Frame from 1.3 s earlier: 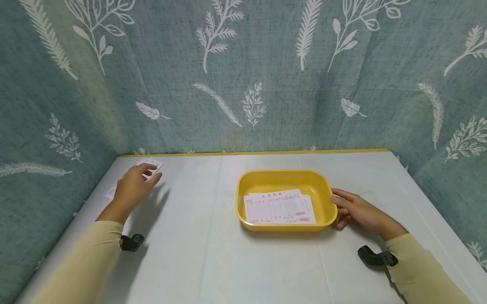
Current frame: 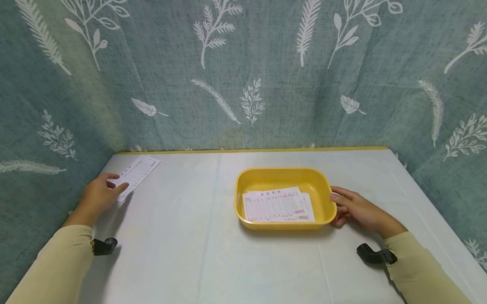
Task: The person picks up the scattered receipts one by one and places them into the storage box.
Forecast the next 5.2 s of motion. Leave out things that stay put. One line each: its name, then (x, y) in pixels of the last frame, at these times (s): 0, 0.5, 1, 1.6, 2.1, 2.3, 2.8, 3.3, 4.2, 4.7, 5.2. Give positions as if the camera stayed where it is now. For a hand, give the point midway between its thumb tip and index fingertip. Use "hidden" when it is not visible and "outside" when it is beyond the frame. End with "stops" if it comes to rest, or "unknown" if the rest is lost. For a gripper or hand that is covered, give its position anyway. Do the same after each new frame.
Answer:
left hand: (118, 181) (110, 186) (103, 190) (101, 192) (100, 192) (99, 191) (100, 192) stops

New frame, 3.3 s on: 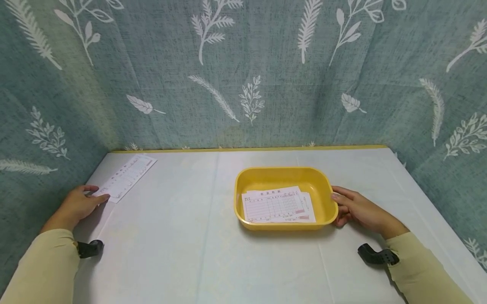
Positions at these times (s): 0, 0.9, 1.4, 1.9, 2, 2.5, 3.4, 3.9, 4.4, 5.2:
left hand: (95, 193) (97, 195) (96, 195) (97, 194) (97, 195) (96, 192) (96, 192) (94, 191) (89, 189) (92, 184)

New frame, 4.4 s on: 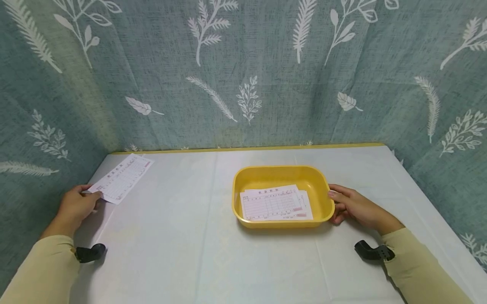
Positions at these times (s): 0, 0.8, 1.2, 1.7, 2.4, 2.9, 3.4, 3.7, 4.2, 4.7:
white paper receipt with red print: (122, 178) (125, 172) (132, 169) (152, 166) (180, 170) (194, 172) (215, 180) (226, 186) (245, 188) (254, 189)
left hand: (90, 190) (92, 185) (100, 183) (121, 180) (143, 179) (158, 181) (178, 185) (190, 187) (207, 185) (217, 186)

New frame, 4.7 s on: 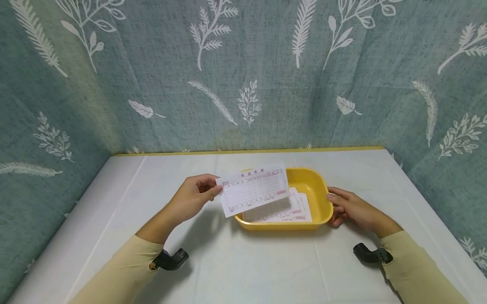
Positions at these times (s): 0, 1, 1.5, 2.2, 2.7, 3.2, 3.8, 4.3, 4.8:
white paper receipt with red print: (253, 191) (262, 193) (263, 196) (266, 198) (266, 199) (267, 199) (270, 201) stops
left hand: (217, 187) (230, 187) (231, 190) (235, 194) (237, 196) (237, 195) stops

